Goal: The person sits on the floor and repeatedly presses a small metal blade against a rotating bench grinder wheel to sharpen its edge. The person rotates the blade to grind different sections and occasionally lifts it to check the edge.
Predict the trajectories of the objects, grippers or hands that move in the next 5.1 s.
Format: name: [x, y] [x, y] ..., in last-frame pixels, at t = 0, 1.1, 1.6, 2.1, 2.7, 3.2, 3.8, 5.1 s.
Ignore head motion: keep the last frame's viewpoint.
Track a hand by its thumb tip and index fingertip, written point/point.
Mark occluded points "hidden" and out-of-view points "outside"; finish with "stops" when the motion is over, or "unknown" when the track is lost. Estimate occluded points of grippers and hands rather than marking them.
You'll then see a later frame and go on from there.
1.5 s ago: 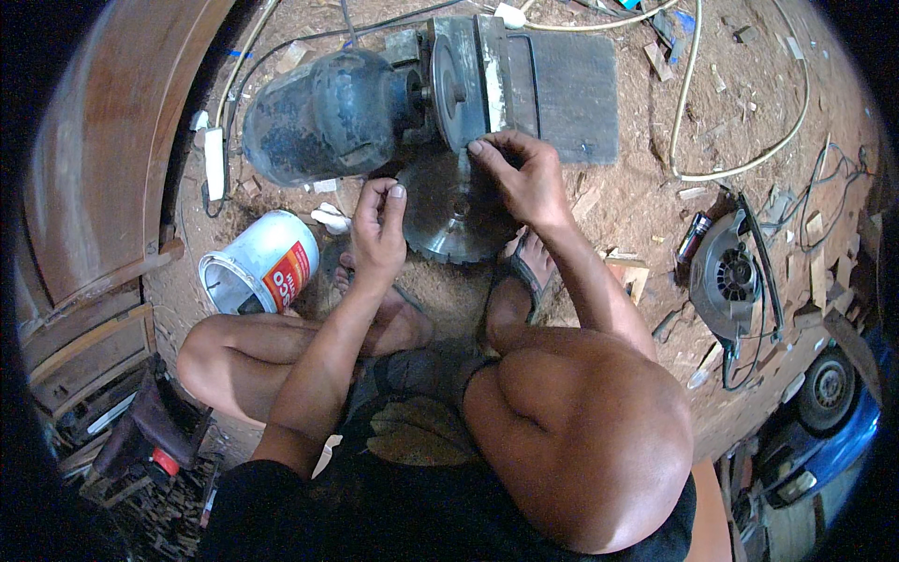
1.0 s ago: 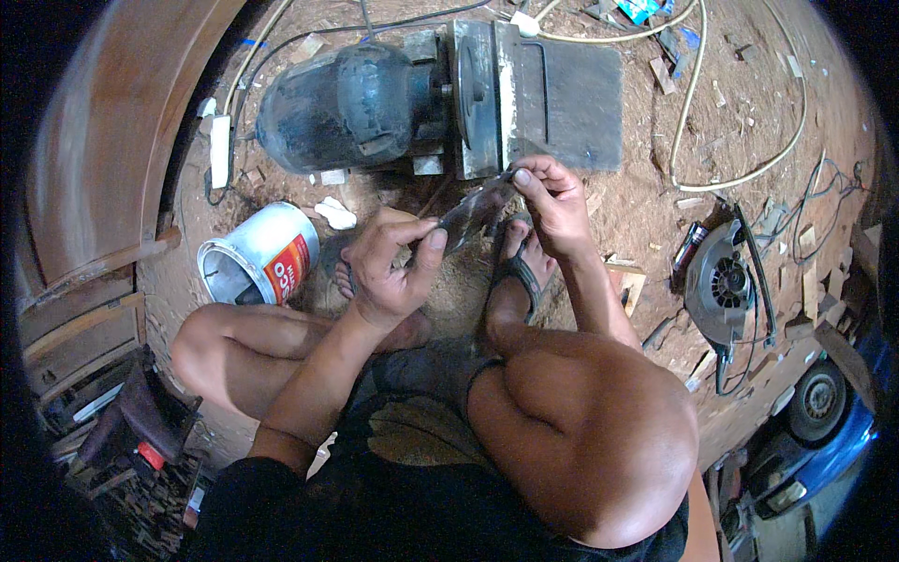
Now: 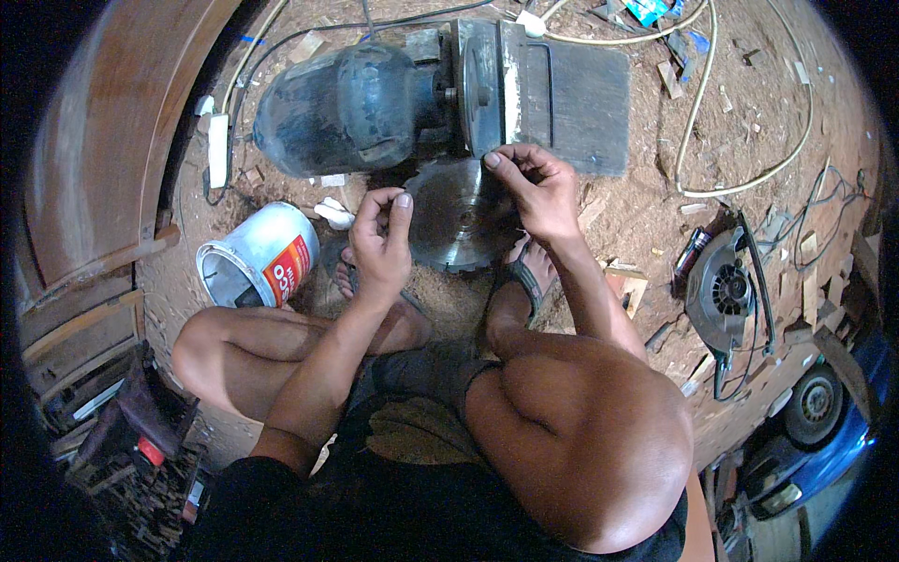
circular saw blade: [464, 215] [470, 213] [467, 214] [479, 216] [485, 229] [473, 228] [464, 214] [455, 215]
left hand: [405, 197]/[404, 197] [409, 190]/[410, 191] [408, 192]/[408, 193] [419, 208]/[419, 199] [431, 252]/[428, 238] [411, 215]/[407, 207] [403, 192]/[403, 189] [394, 184]/[397, 179]
right hand: [491, 160]/[493, 156] [494, 151]/[495, 150] [494, 158]/[498, 156] [533, 204]/[533, 197] [539, 208]/[538, 194] [534, 208]/[535, 196] [497, 197]/[501, 189] [486, 166]/[485, 164]

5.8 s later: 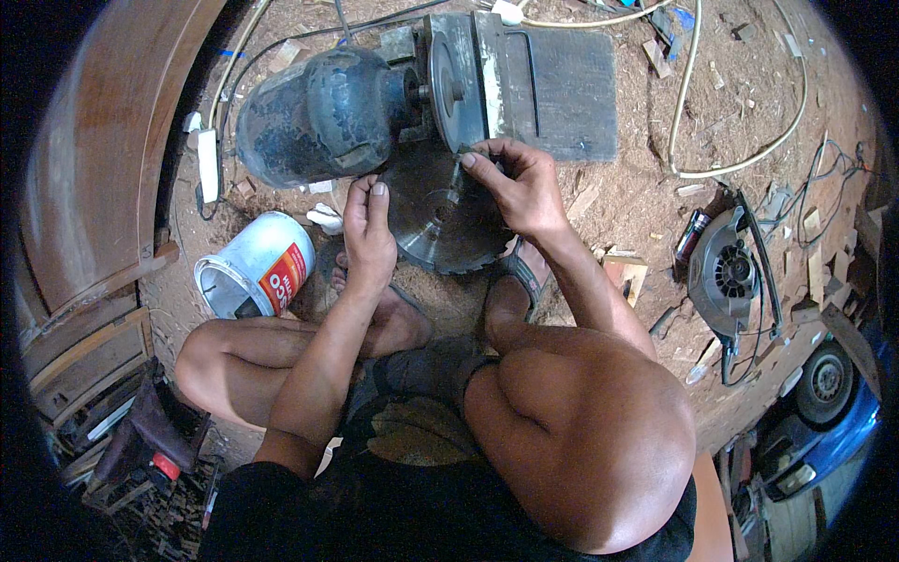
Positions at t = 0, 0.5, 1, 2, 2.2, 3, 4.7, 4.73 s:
circular saw blade: [445, 212] [445, 211] [442, 211] [457, 223] [462, 220] [452, 202] stops
left hand: [380, 184]/[388, 180] [381, 186]/[387, 181] [378, 186]/[386, 182] [403, 240]/[396, 223] [404, 219]/[397, 205] [388, 198]/[386, 192] [382, 196]/[380, 186] [382, 196]/[380, 186]
right hand: [470, 161]/[470, 158] [470, 161]/[470, 157] [466, 161]/[469, 157] [511, 186]/[514, 171] [510, 189]/[519, 172] [485, 169]/[487, 158] [469, 147]/[469, 135] [469, 147]/[469, 135]

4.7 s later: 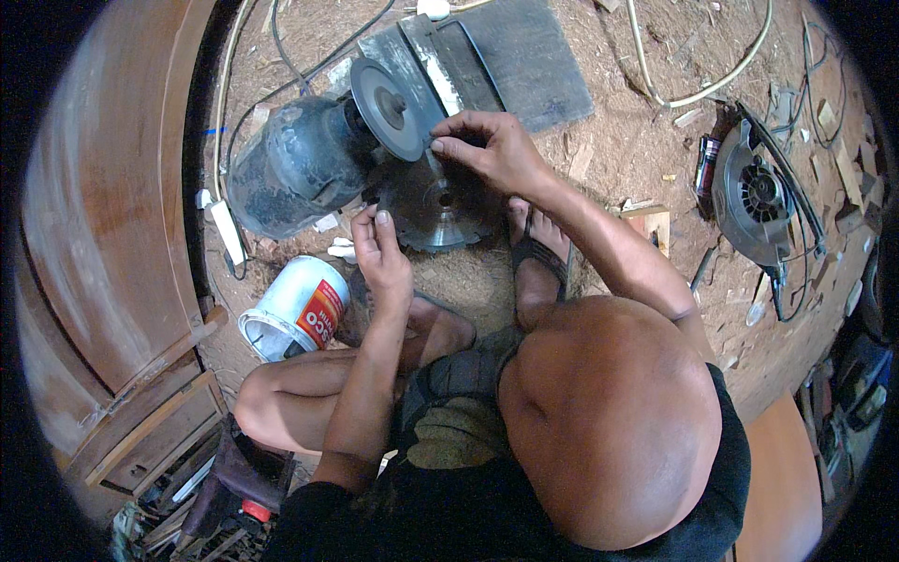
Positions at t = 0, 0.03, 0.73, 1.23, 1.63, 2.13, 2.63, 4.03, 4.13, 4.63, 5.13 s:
circular saw blade: [442, 198] [443, 198] [445, 198] [455, 230] [467, 244] [450, 221] [450, 210] [446, 204] [446, 205] [437, 214] [439, 217]
left hand: [382, 216]/[379, 207] [382, 216]/[380, 207] [382, 215]/[382, 208] [412, 267]/[405, 253] [437, 303]/[421, 288] [398, 251]/[393, 240] [391, 223]/[389, 216] [391, 216]/[392, 211] [387, 218]/[388, 211] [375, 213]/[378, 209] [375, 209]/[380, 204]
right hand: [442, 147]/[441, 135] [442, 147]/[441, 135] [442, 146]/[441, 134] [497, 179]/[494, 160] [507, 185]/[502, 167] [473, 169]/[474, 156] [448, 154]/[452, 143] [464, 165]/[464, 156] [459, 164]/[460, 155] [445, 159]/[448, 153] [445, 155]/[449, 149]

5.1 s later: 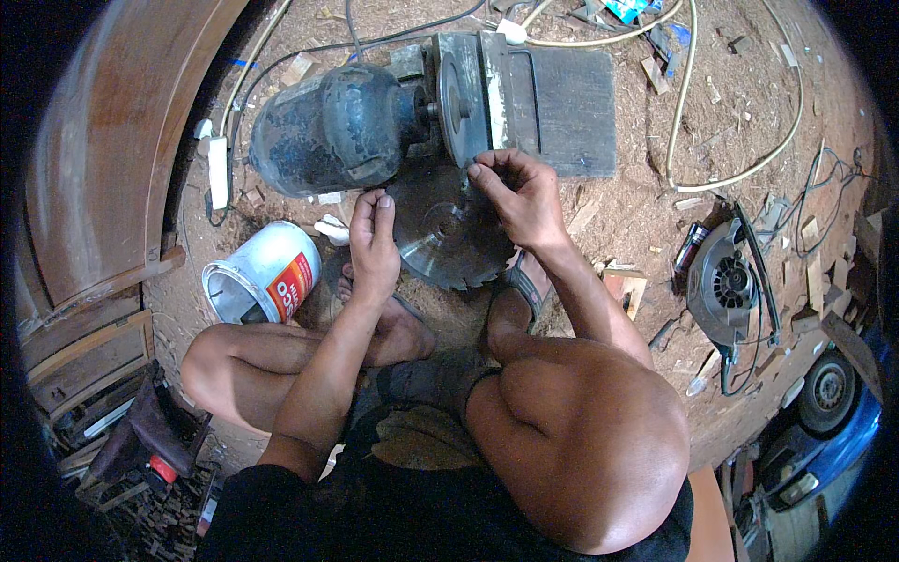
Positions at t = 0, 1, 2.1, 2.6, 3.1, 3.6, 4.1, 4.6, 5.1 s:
circular saw blade: [448, 226] [448, 229] [458, 249] [447, 250] [456, 234] [452, 214] [449, 213] [451, 225] [449, 223]
left hand: [386, 200]/[391, 196] [382, 203]/[391, 199] [426, 282]/[414, 267] [385, 257]/[382, 244] [394, 229]/[391, 218] [393, 213]/[391, 207] [390, 208]/[388, 203] [391, 213]/[390, 206] [387, 206]/[389, 199]
right hand: [476, 171]/[479, 166] [474, 172]/[476, 167] [510, 208]/[512, 195] [506, 216]/[509, 198] [501, 214]/[505, 206] [489, 198]/[489, 192] [478, 177]/[480, 169] [476, 168]/[477, 164] [475, 165]/[476, 162]

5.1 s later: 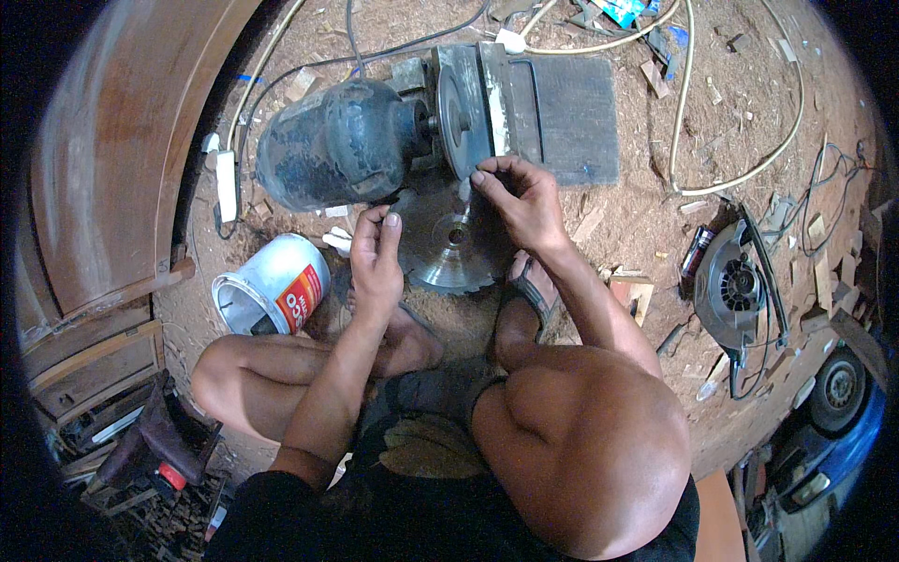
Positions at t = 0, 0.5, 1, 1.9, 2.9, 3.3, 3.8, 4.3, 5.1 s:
circular saw blade: [455, 235] [453, 235] [452, 234] [459, 250] [457, 235] [456, 238] [453, 236] [450, 238] [468, 255]
left hand: [394, 218]/[395, 211] [391, 215]/[394, 208] [389, 212]/[392, 206] [412, 259]/[409, 250] [399, 236]/[398, 229] [395, 224]/[395, 220] [388, 216]/[392, 210] [386, 219]/[390, 212] [410, 233]/[412, 227]
right hand: [480, 177]/[480, 173] [479, 177]/[480, 172] [477, 177]/[478, 171] [503, 216]/[508, 200] [497, 201]/[500, 193] [483, 183]/[486, 182] [482, 179]/[484, 177] [482, 187]/[487, 182] [514, 219]/[509, 216]

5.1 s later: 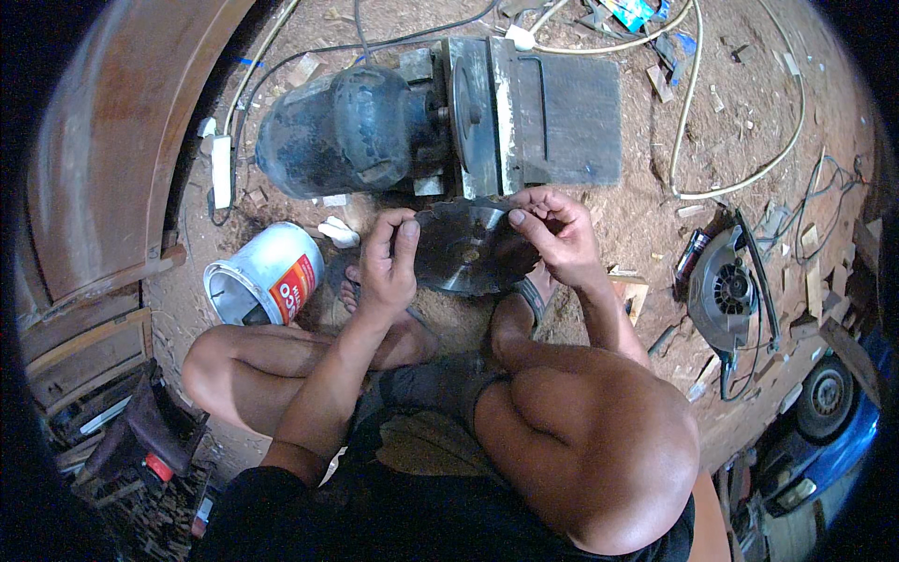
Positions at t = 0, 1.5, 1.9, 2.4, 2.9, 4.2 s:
circular saw blade: [469, 249] [466, 257] [454, 250] [467, 235] [466, 232] [453, 231]
left hand: [411, 224]/[412, 219] [398, 226]/[404, 218] [385, 226]/[391, 217] [409, 257]/[403, 246] [398, 222]/[404, 214] [386, 197]/[397, 192]
right hand: [516, 214]/[511, 211] [598, 177]/[582, 185] [564, 188]/[567, 163] [538, 226]/[538, 215] [513, 208]/[513, 204] [487, 183]/[487, 182]

